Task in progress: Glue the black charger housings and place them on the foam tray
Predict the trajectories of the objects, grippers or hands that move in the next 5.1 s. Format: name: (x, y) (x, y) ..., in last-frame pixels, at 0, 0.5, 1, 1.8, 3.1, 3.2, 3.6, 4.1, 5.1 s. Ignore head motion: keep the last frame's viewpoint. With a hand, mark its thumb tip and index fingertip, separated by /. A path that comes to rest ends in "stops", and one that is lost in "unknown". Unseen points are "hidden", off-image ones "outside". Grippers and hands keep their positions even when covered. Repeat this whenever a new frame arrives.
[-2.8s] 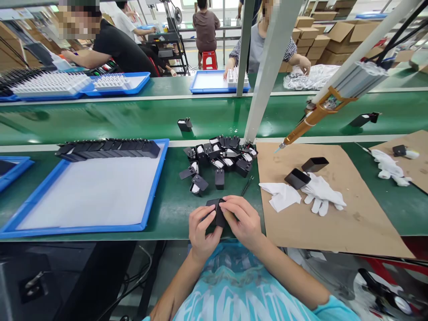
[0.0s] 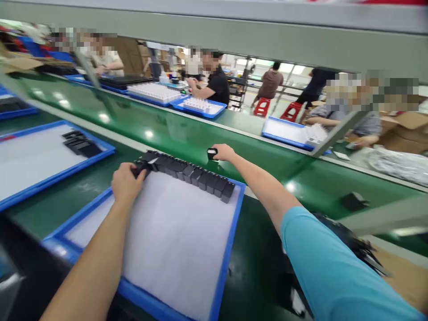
black charger housing: (354, 202) (316, 182) (273, 175) (232, 213) (252, 218) (256, 226) (274, 238) stops
right hand: (210, 154)/(212, 151) (323, 162)/(323, 158) (290, 179)/(289, 176) outside unknown

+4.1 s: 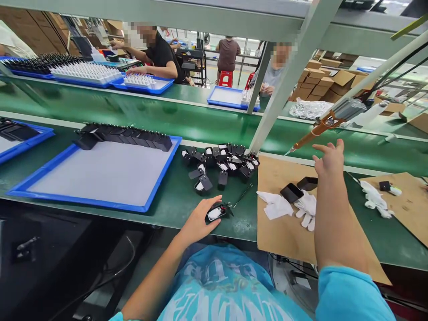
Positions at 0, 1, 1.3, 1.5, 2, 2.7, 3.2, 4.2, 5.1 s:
black charger housing: (217, 212) (214, 216) (213, 214) (214, 215) (215, 212) (219, 211) (211, 205) (214, 208) (142, 176)
gold glue dispenser with blue tip: (324, 126) (292, 171) (290, 167) (293, 167) (292, 166) (286, 164) (300, 164) (310, 167) (316, 173)
left hand: (217, 219)/(221, 197) (219, 219)/(216, 206) (219, 217)/(215, 205) (220, 219)/(216, 206) (221, 216)/(217, 204) (225, 215)/(219, 202) (219, 210)/(220, 196) (218, 211)/(217, 206) (204, 193)/(192, 179)
right hand: (314, 145)/(336, 136) (272, 185)/(260, 170) (273, 185)/(257, 169) (279, 187)/(260, 171) (286, 190)/(262, 169) (286, 189)/(257, 166) (299, 186)/(272, 168) (304, 188)/(277, 177) (309, 193)/(284, 177)

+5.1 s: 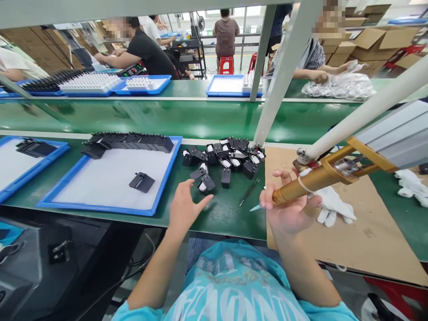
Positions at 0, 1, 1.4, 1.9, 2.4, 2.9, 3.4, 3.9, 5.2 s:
black charger housing: (142, 182) (142, 182) (142, 182) (142, 182) (142, 182) (142, 182) (142, 182) (142, 182) (95, 146)
black charger housing: (206, 184) (211, 208) (215, 211) (217, 211) (222, 213) (212, 205) (220, 206) (227, 207) (107, 146)
gold glue dispenser with blue tip: (329, 174) (300, 160) (301, 165) (302, 164) (298, 168) (307, 163) (310, 164) (313, 164) (305, 176)
left hand: (207, 193)/(194, 180) (214, 216)/(213, 200) (221, 216)/(216, 206) (223, 216)/(218, 205) (232, 214)/(224, 200) (219, 209)/(218, 194) (222, 209)/(227, 201) (225, 208)/(224, 204) (117, 149)/(111, 143)
right hand: (323, 194)/(290, 175) (284, 186)/(258, 162) (273, 188)/(257, 167) (275, 189)/(262, 165) (268, 192)/(254, 176) (290, 186)/(267, 172) (297, 185)/(275, 169) (300, 185)/(273, 172) (311, 189)/(282, 165)

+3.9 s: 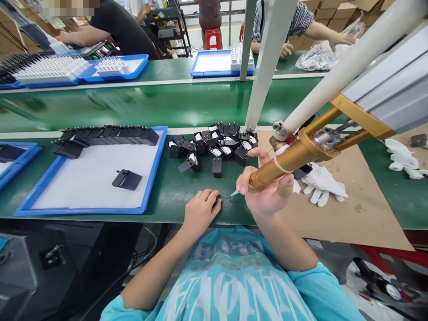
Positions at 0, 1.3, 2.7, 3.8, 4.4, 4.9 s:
black charger housing: (173, 149) (173, 149) (192, 210) (195, 212) (199, 214) (203, 209)
black charger housing: (127, 180) (68, 145) (74, 150) stops
black charger housing: (216, 201) (86, 144) (87, 149) stops
gold glue dispenser with blue tip: (308, 146) (298, 161) (304, 150) (293, 156) (298, 158) (287, 156)
left hand: (218, 198)/(217, 195) (94, 146)/(85, 140) (199, 213)/(195, 195) (205, 213)/(202, 201) (213, 212)/(206, 203) (215, 206)/(209, 197)
right hand: (293, 173)/(263, 159) (305, 174)/(274, 150) (277, 181)/(252, 165) (259, 192)/(240, 158) (260, 188)/(242, 175) (247, 192)/(233, 162)

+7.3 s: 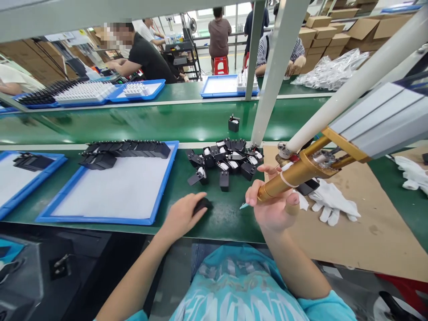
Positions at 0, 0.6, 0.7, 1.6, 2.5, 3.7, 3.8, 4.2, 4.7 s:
black charger housing: (202, 206) (132, 177) stops
black charger housing: (233, 124) (233, 124) (233, 124) (211, 213) (216, 211) (220, 214) (221, 214) (223, 216) (212, 212)
gold glue dispenser with blue tip: (309, 165) (313, 171) (319, 173) (318, 167) (302, 168) (300, 163) (298, 162) (293, 170) (303, 161)
left hand: (202, 207)/(206, 194) (170, 145)/(156, 129) (199, 133)/(187, 118) (203, 225)/(220, 205) (208, 208)/(210, 199) (226, 218)/(221, 208) (227, 217)/(223, 207) (231, 218)/(226, 204) (217, 216)/(219, 197)
right hand: (296, 192)/(277, 174) (308, 194)/(279, 173) (308, 197)/(282, 173) (288, 194)/(289, 174) (266, 194)/(265, 174) (269, 191)/(260, 172) (265, 193)/(257, 174) (258, 200)/(248, 184) (279, 191)/(263, 175)

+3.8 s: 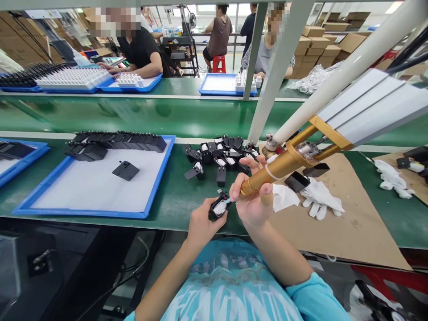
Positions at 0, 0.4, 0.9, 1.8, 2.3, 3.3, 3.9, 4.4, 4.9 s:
black charger housing: (219, 207) (220, 209) (210, 206) (214, 204) (217, 206) (217, 209) (219, 206) (217, 202) (214, 199)
gold glue dispenser with blue tip: (296, 155) (294, 161) (302, 154) (304, 158) (302, 160) (301, 158) (311, 162) (315, 157) (319, 146)
left hand: (223, 212)/(220, 201) (227, 212)/(223, 198) (213, 210)/(216, 193) (215, 200)/(221, 193) (216, 207)/(223, 202) (219, 217)/(222, 209) (207, 192)/(217, 192) (209, 189)/(212, 189) (214, 194)/(210, 187)
right hand: (265, 183)/(257, 167) (259, 189)/(249, 176) (277, 182)/(263, 167) (282, 182)/(268, 170) (285, 179)/(273, 164) (287, 178)/(277, 173) (295, 182)/(284, 168) (293, 182)/(286, 167) (281, 171)/(296, 159)

